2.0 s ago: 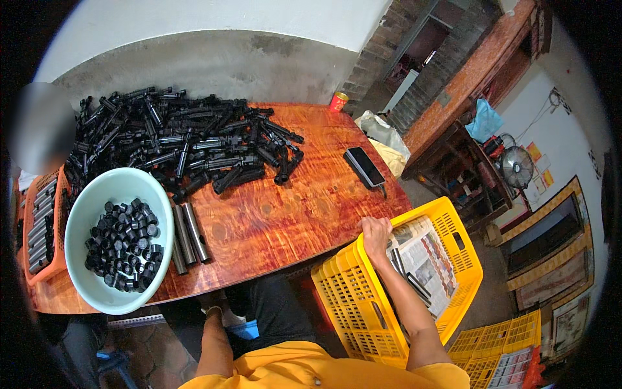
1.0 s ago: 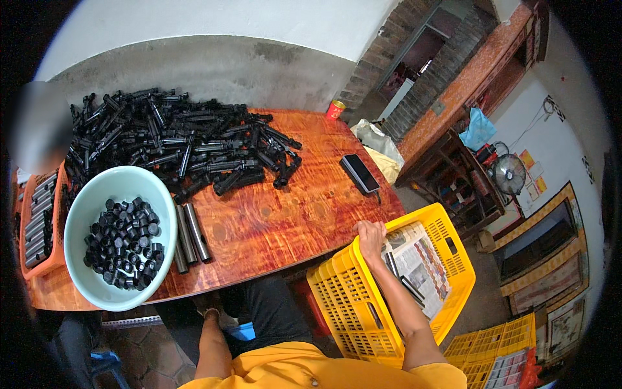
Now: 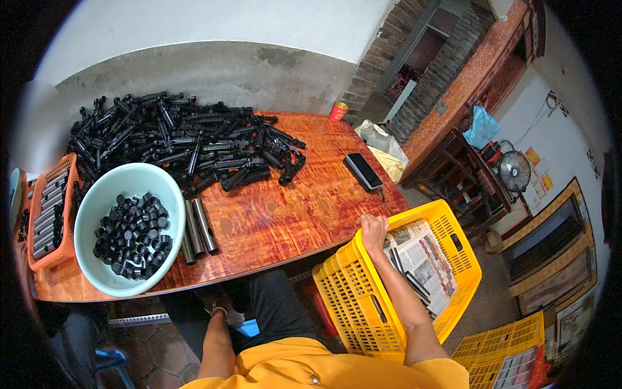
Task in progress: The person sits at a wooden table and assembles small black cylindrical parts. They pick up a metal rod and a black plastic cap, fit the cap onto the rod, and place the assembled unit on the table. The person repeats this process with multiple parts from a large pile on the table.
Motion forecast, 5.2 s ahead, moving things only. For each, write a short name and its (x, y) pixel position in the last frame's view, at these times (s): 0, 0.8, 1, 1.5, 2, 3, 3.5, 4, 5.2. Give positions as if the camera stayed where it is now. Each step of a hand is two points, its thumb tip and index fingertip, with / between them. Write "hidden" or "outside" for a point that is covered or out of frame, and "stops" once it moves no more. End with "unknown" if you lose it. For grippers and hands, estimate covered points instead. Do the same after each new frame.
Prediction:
left hand: (227, 295)/(220, 292) (226, 285)/(217, 280) (222, 289)/(214, 282) (221, 290)/(215, 281) (215, 277)/(216, 277) (234, 296)/(232, 290) (235, 301)/(233, 291) (236, 297)/(231, 288) (214, 287)/(217, 283)

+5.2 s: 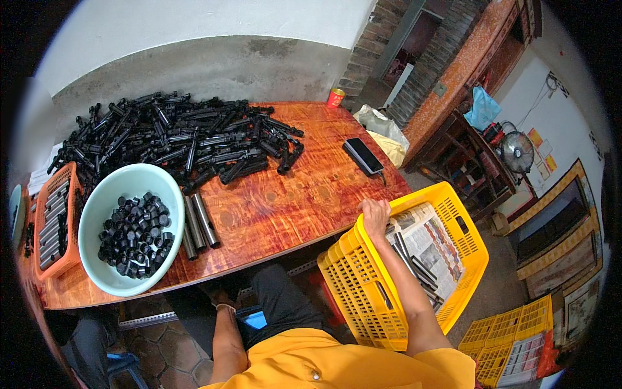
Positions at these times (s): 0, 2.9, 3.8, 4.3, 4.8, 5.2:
left hand: (221, 281)/(224, 277) (229, 304)/(223, 297) (226, 348)/(229, 345) (216, 328)/(221, 328) (215, 332)/(222, 332) (209, 307)/(209, 306)
right hand: (364, 202)/(363, 208) (521, 227)/(501, 224) (306, 308)/(310, 315) (297, 290)/(303, 298) (281, 290)/(289, 294) (310, 293)/(290, 280)

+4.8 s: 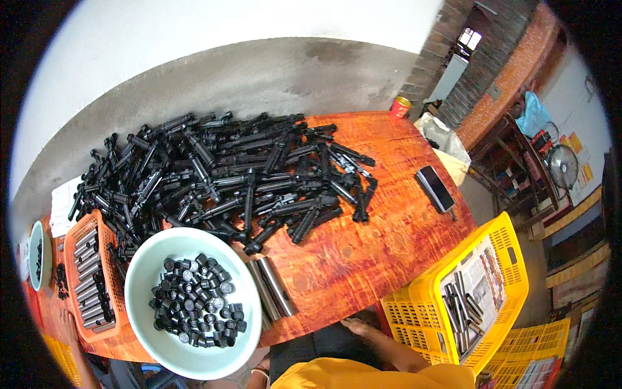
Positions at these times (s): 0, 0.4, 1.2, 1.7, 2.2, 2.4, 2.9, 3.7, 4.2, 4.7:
silver metal tube: (277, 287) (277, 287) (277, 287) (272, 276) (291, 277) (299, 281) (317, 292) (303, 281) (287, 262) (294, 265)
black plastic rod part: (359, 199) (359, 199) (363, 204) (377, 235) (350, 250) (354, 251) (356, 259) (352, 276) (355, 290) (340, 290)
black plastic rod part: (367, 197) (367, 197) (368, 205) (383, 240) (388, 231) stops
left hand: (267, 352)/(273, 349) (268, 339)/(267, 336) (292, 341)/(287, 335) (284, 286)/(273, 266) (293, 291)/(281, 281) (308, 294)/(296, 286) (313, 305)/(312, 285) (300, 279)/(308, 272) (283, 255)/(291, 252) (287, 256)/(296, 254)
right hand: (340, 320)/(345, 320) (386, 359)/(367, 344) (362, 216)/(359, 197) (382, 249)/(377, 214) (358, 259)/(342, 243) (360, 258)/(347, 247) (350, 258)/(339, 254) (353, 260)/(338, 271) (350, 278)/(341, 291) (344, 288)/(340, 300)

